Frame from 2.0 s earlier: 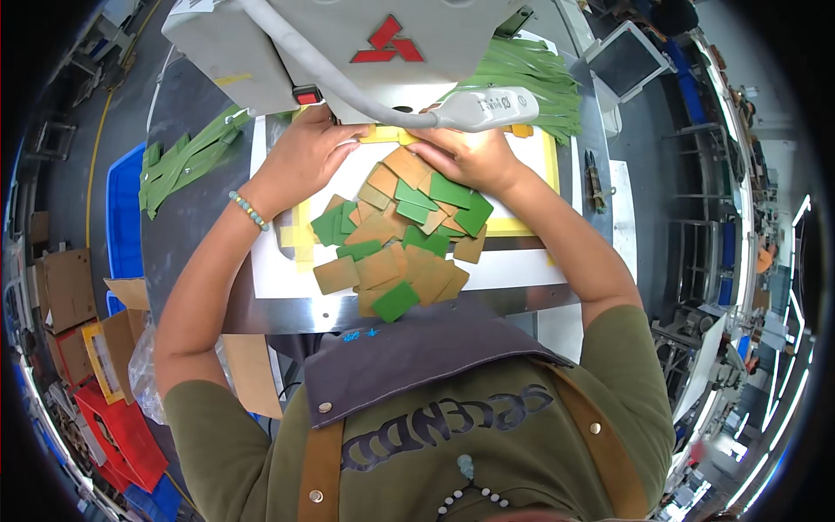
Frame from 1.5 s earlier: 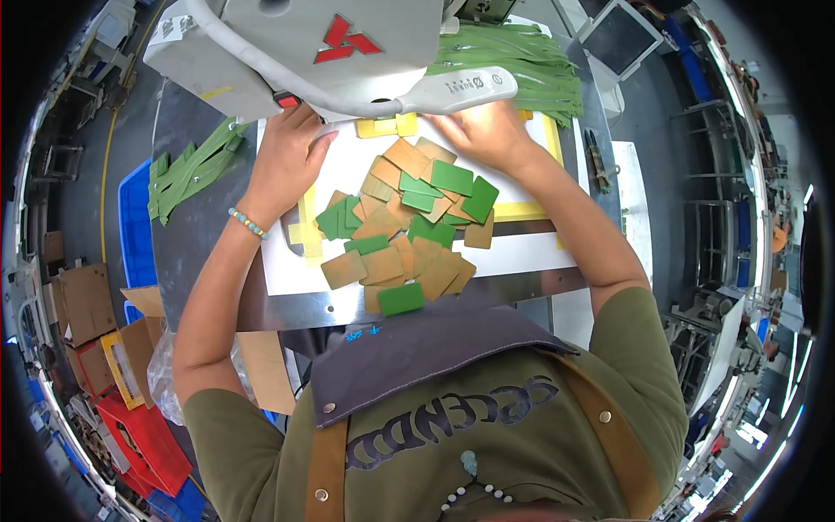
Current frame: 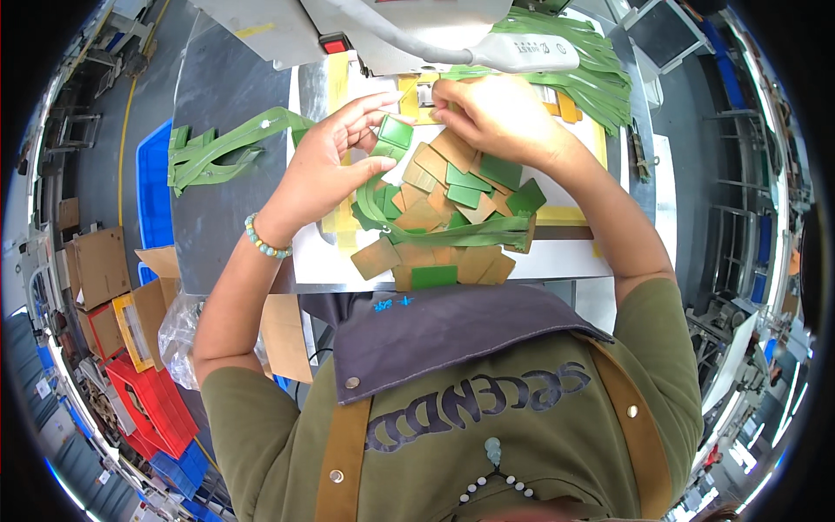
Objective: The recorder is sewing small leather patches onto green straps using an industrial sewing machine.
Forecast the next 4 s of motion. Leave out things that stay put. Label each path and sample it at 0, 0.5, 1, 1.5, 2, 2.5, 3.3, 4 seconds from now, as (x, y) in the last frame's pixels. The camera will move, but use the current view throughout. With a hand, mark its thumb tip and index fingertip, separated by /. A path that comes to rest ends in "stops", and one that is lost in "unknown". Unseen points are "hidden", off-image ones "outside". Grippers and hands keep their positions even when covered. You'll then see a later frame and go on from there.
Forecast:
green strap with leather end patches: (437, 236) (430, 226) (428, 222) (428, 229) (243, 126) (236, 140) stops
pile of green and tan leather patches: (450, 209) (450, 209) (450, 209) (450, 209) (450, 209) (435, 214) (443, 236) (491, 211)
left hand: (389, 164)/(395, 100) (392, 132)/(399, 85) (376, 133)/(383, 88) (387, 151)/(393, 117) (204, 147)/(221, 103) (330, 262)/(300, 177) (406, 285)/(425, 184) (436, 277)/(466, 192)
right hand: (440, 112)/(437, 97) (439, 70)/(436, 59) (436, 73)/(441, 64) (451, 101)/(461, 101) (497, 121)/(496, 118) (493, 279)/(464, 207) (481, 280)/(451, 212) (529, 213)/(535, 161)

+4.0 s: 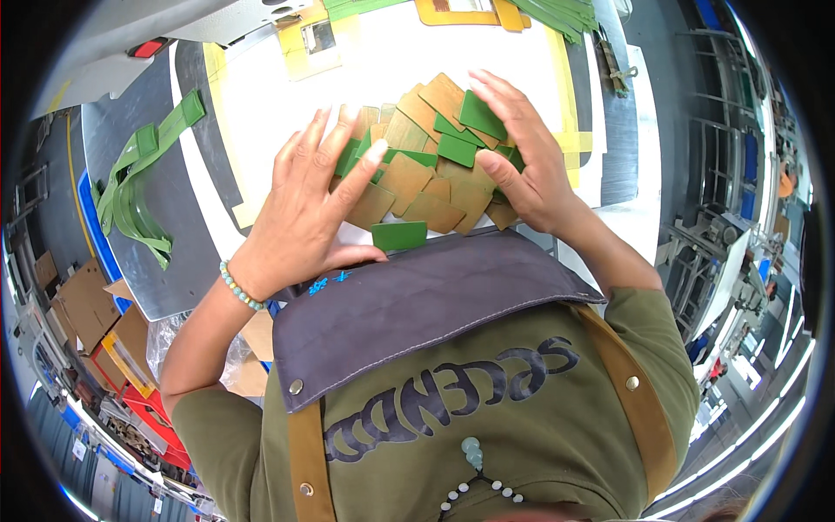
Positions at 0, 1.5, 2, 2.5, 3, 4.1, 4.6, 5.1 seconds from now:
pile of green and tan leather patches: (424, 159) (393, 168) stops
green leather patch with tan back: hidden (361, 152) (298, 63) (303, 42) (319, 45) (318, 41) (330, 50) hidden
left hand: (378, 246)/(383, 144) (315, 173)/(328, 155) (264, 106)/(271, 76) (272, 89)/(291, 59) (287, 82)/(302, 54) (283, 77)/(302, 52) (297, 63)/(312, 45) (266, 76)/(278, 48)
right hand: (475, 153)/(474, 85) (363, 119)/(352, 122) (355, 16)/(367, 18) (359, 60)/(339, 43) (362, 56)/(346, 40) (362, 51)/(357, 31) (354, 47)/(341, 33) (350, 76)/(326, 46)

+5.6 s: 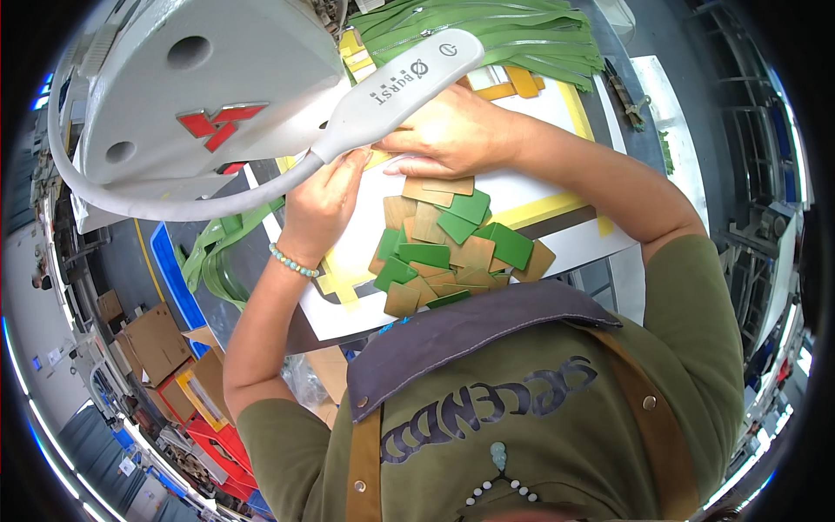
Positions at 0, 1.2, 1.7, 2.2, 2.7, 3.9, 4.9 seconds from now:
green strap: hidden (392, 31) (392, 119) (431, 104) (412, 112) (416, 107) hidden
yellow taped jig flap: (356, 55) (356, 55) (356, 55) (356, 55) (356, 55) (356, 55) (387, 150)
left hand: (360, 165)/(366, 144) (323, 170)/(339, 147) (371, 172)/(377, 137) (377, 174)/(374, 140) (376, 172)/(371, 144) (373, 171)/(369, 138) (354, 184)/(355, 142)
right hand: (395, 168)/(383, 145) (447, 64)/(438, 52) (430, 129)/(416, 123) (467, 100)/(455, 84) (440, 109)/(430, 92) (444, 114)/(427, 113) (422, 190)/(382, 142)

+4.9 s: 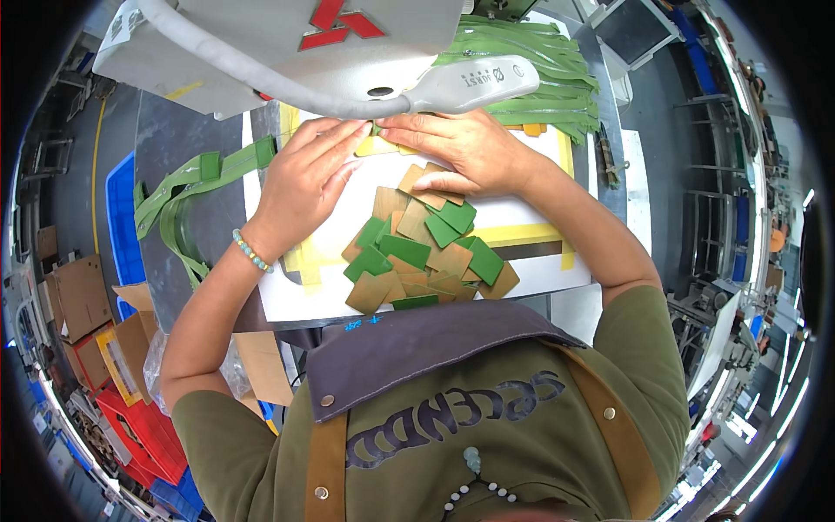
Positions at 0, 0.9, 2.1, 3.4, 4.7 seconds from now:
left hand: (348, 167)/(366, 126) (362, 165)/(372, 132) (367, 166)/(389, 131) (363, 168)/(381, 136) (355, 165)/(372, 139)
right hand: (414, 190)/(389, 134) (419, 169)/(397, 136) (420, 149)/(409, 125) (404, 168)/(400, 135) (399, 156)/(390, 135)

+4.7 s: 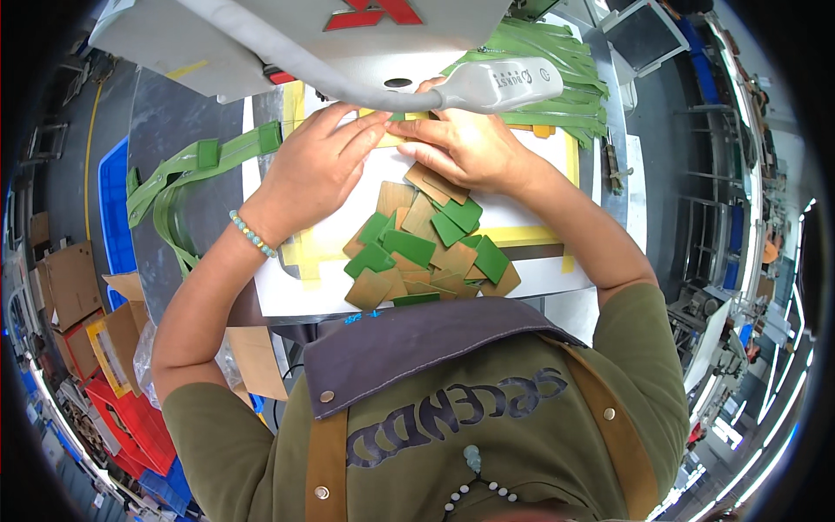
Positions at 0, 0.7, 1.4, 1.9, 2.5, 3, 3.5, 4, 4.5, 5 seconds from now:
green leather patch with tan back: (397, 116) (390, 112) (391, 117) (390, 115) (391, 113) (390, 112) (377, 111) (381, 115) stops
green strap: hidden hidden hidden hidden hidden (437, 104) (425, 109) (413, 114) hidden hidden
yellow taped jig flap: (416, 125) (414, 120) (413, 125) (417, 120) hidden hidden hidden (422, 35) stops
left hand: (359, 158)/(378, 131) (367, 163)/(381, 130) (358, 154)/(371, 122) (352, 151)/(363, 132) (351, 147)/(365, 128) (351, 149)/(362, 130) (350, 146)/(363, 126) (343, 141)/(369, 120) (348, 143)/(367, 124) (354, 136)/(366, 127)
right hand: (406, 151)/(397, 128) (427, 149)/(421, 136) (419, 142)/(421, 120) (429, 149)/(442, 131) (431, 118)/(435, 114) (407, 118)/(426, 108) (401, 122)/(398, 113) (449, 123)/(444, 110) (453, 120)/(445, 102) (420, 151)/(401, 119)

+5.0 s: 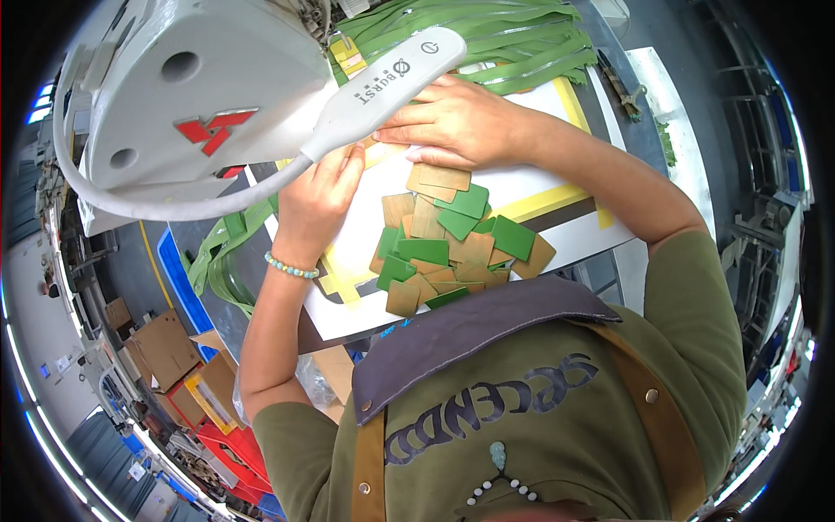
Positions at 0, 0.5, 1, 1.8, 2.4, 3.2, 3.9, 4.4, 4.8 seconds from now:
green strap: hidden hidden hidden (388, 129) (424, 110) (417, 113) (417, 115) (417, 117) (415, 125)
yellow taped jig flap: (348, 56) (348, 56) (348, 56) (348, 56) (348, 56) (348, 56) (384, 145) stops
left hand: (348, 164)/(353, 153) (348, 166)/(354, 152) (337, 172)/(349, 151) (368, 172)/(366, 144) (376, 175)/(373, 143) (374, 172)/(371, 140) (348, 180)/(346, 148) (373, 184)/(368, 142) (379, 183)/(368, 145)
right hand: (412, 155)/(383, 132) (416, 140)/(392, 121) (441, 117)/(422, 111) (428, 129)/(426, 124) (397, 62)/(367, 32) (453, 116)/(427, 109) (406, 160)/(380, 140) (420, 151)/(395, 137) (421, 155)/(393, 138)

